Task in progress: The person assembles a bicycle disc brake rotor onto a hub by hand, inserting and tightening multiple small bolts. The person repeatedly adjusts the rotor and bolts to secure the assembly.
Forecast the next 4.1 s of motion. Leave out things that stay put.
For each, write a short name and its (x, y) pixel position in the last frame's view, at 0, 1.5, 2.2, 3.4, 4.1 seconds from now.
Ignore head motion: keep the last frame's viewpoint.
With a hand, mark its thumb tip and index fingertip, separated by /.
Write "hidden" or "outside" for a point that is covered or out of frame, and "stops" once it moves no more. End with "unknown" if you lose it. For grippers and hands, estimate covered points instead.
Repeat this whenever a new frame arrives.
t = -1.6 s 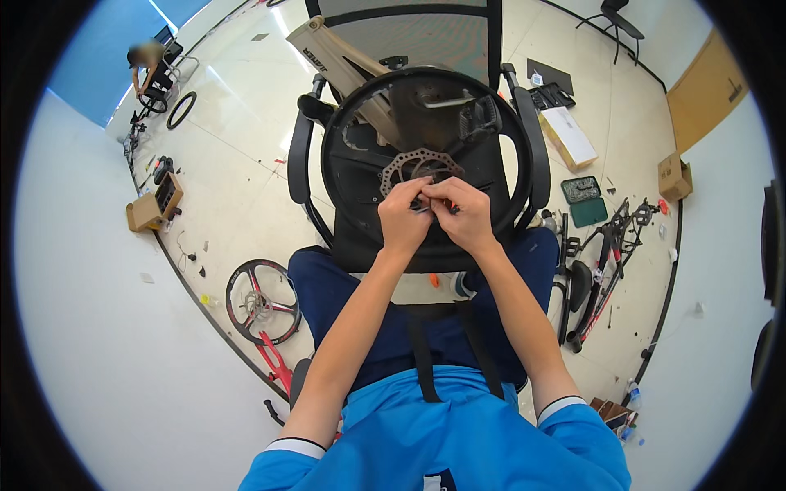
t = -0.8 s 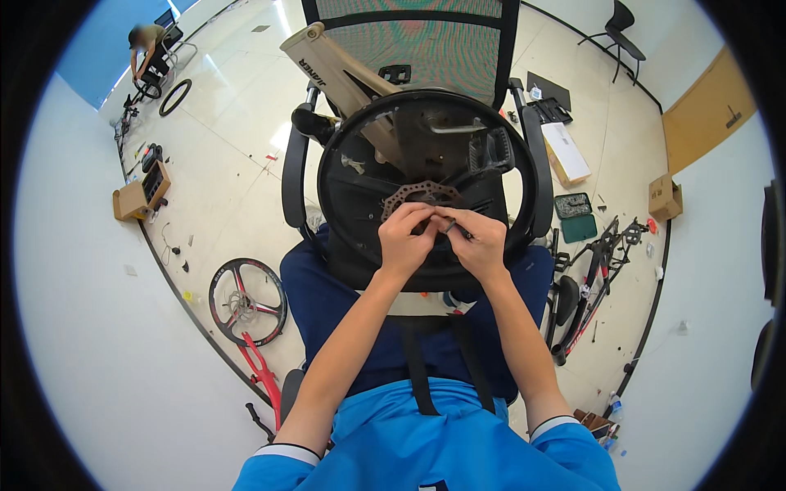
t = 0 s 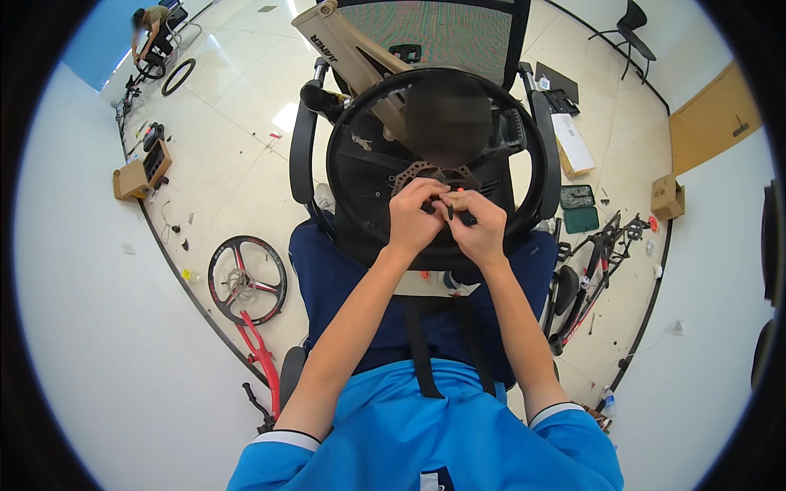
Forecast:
black L-shaped hex key: (461, 214) (463, 197) (463, 207) (453, 203) (458, 189)
left hand: (437, 201)/(445, 189) (435, 184)/(441, 174) (438, 190)/(444, 175) (438, 188)/(444, 174) (444, 198)/(442, 180)
right hand: (443, 206)/(450, 204) (449, 188)/(445, 173) (447, 195)/(444, 182) (445, 194)/(439, 181) (469, 194)/(461, 184)

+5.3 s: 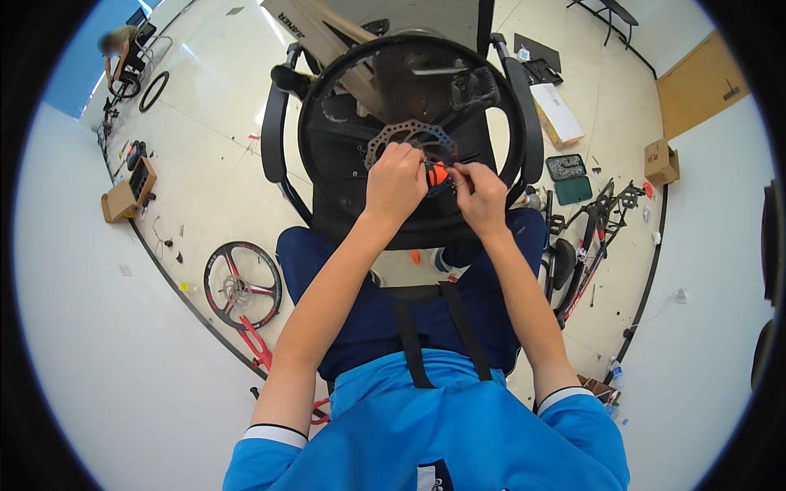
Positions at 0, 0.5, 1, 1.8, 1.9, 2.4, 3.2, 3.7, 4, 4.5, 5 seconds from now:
black L-shaped hex key: (445, 168) (443, 159) (445, 173) (445, 160) (441, 160) (434, 142) (447, 171) (516, 214) (518, 222) (511, 217) (509, 217)
left hand: (421, 163)/(420, 159) (422, 161)/(422, 158) (426, 175)/(429, 168) (430, 172)/(432, 163) (432, 172)/(433, 164) (430, 171)/(428, 167) (425, 169)/(426, 164) (455, 220)/(452, 214) (459, 195)/(449, 191) (465, 199)/(464, 193) (397, 160)/(397, 152)
right hand: (453, 170)/(460, 171) (455, 164)/(461, 163) (461, 174)/(464, 175) (459, 156)/(461, 150) (458, 152)/(459, 146) (450, 149)/(449, 141) (458, 172)/(464, 175) (522, 223)/(516, 228) (522, 227)/(517, 233) (516, 227)/(514, 233) (515, 224)/(513, 230)

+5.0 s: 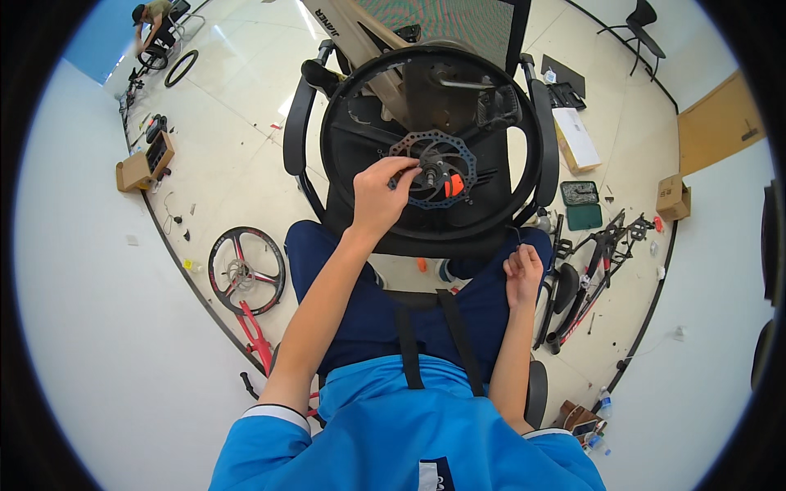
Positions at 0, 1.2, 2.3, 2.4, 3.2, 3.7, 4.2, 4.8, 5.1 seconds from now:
black L-shaped hex key: (517, 237) (512, 238) (502, 215) (501, 206) (484, 155) (453, 165) (450, 179) (457, 175) (460, 175)
small rotor bolt: (419, 163) (428, 161) stops
left hand: (415, 170)/(415, 162) (425, 169)/(424, 161) stops
right hand: (522, 245)/(519, 251) (517, 247)/(514, 251) (510, 227)/(498, 231) (504, 214)/(492, 221) (462, 159)/(460, 161) (441, 170)/(443, 162) (442, 176)/(440, 165) (433, 168)/(440, 165) (437, 170)/(441, 166)

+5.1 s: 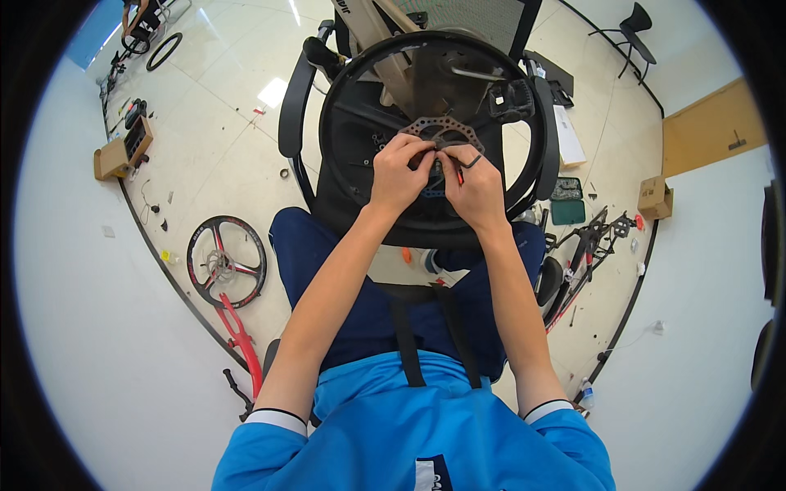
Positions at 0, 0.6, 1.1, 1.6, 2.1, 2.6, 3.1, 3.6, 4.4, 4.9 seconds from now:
black L-shaped hex key: (467, 164) (463, 167) (456, 174) (449, 183) (512, 183) (500, 208) (494, 203) (477, 177) (463, 144) (465, 143)
small rotor bolt: hidden hidden hidden hidden hidden (478, 197) (475, 201) (463, 187) (452, 152) (458, 149)
left hand: (432, 153)/(431, 143) (429, 156)/(435, 145) (426, 157)/(434, 142) (425, 159)/(433, 144) (433, 154)/(430, 146) (430, 154)/(429, 149) (380, 157)/(378, 161) (374, 216)/(381, 223) (443, 122)/(421, 122) (449, 124)/(422, 122)
right hand: (443, 158)/(448, 154) (440, 159)/(442, 151) (438, 158)/(442, 151) (434, 160)/(442, 158) (493, 171)/(493, 172) (481, 198)/(480, 200) (482, 197)/(475, 203) (468, 188)/(463, 192) (454, 158)/(458, 155) (460, 155)/(464, 153)

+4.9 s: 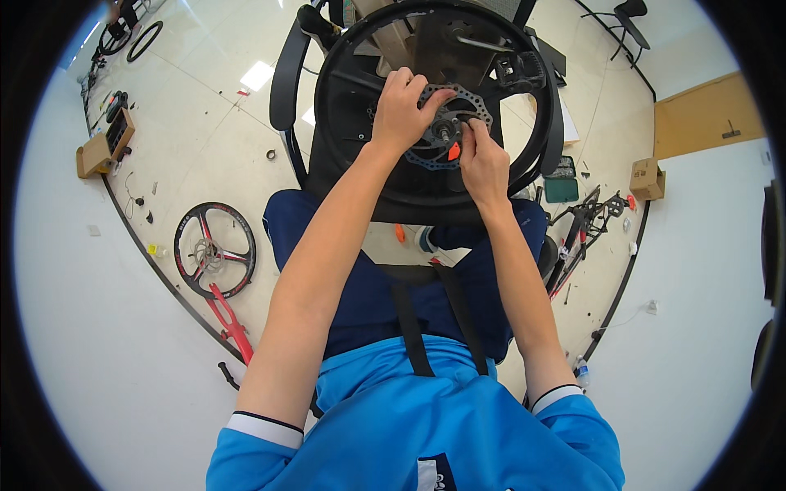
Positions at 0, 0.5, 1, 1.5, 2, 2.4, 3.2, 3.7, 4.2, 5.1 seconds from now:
small rotor bolt: (462, 122) (455, 123) (456, 127) (449, 121) (444, 122) (450, 125) (454, 124) stops
left hand: (452, 96)/(424, 93) (448, 97)/(420, 96) (446, 96)/(418, 99) (442, 80)/(419, 91) (477, 79)/(427, 96) (475, 82)/(434, 103) (474, 83)/(436, 100) (471, 86)/(437, 104) (474, 83)/(435, 99) (467, 83)/(445, 96)
right hand: (464, 128)/(468, 126) (455, 131)/(460, 125) (454, 135)/(459, 130) (448, 130)/(453, 126) (444, 133)/(446, 131) (449, 136)/(452, 134) (455, 131)/(454, 133) (450, 133)/(450, 144) (452, 132)/(443, 158) (455, 130)/(461, 150)

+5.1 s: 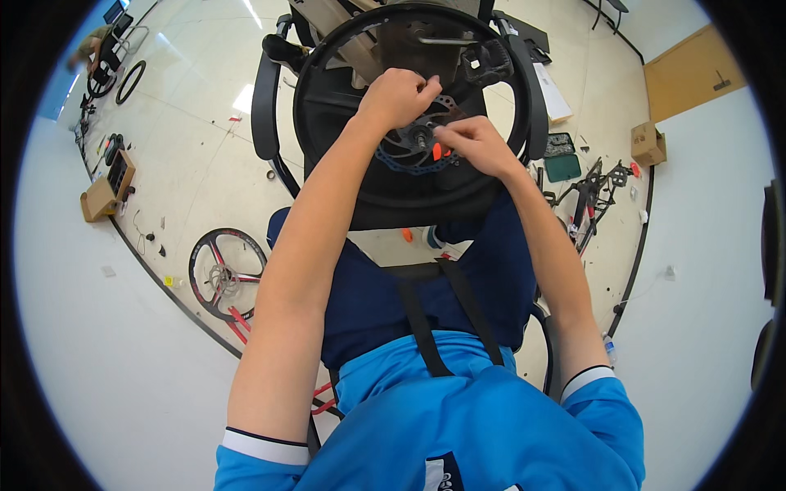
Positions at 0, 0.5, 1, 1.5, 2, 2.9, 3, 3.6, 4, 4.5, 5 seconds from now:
right hand: (433, 130)/(443, 147) (444, 143)/(441, 170) (434, 145)/(431, 166) (437, 147)/(445, 161) (461, 124)/(471, 138) (461, 125)/(461, 134) (467, 124)/(466, 132) (444, 145)/(446, 154) (441, 146)/(446, 157) (441, 144)/(447, 154) (444, 141)/(452, 142)

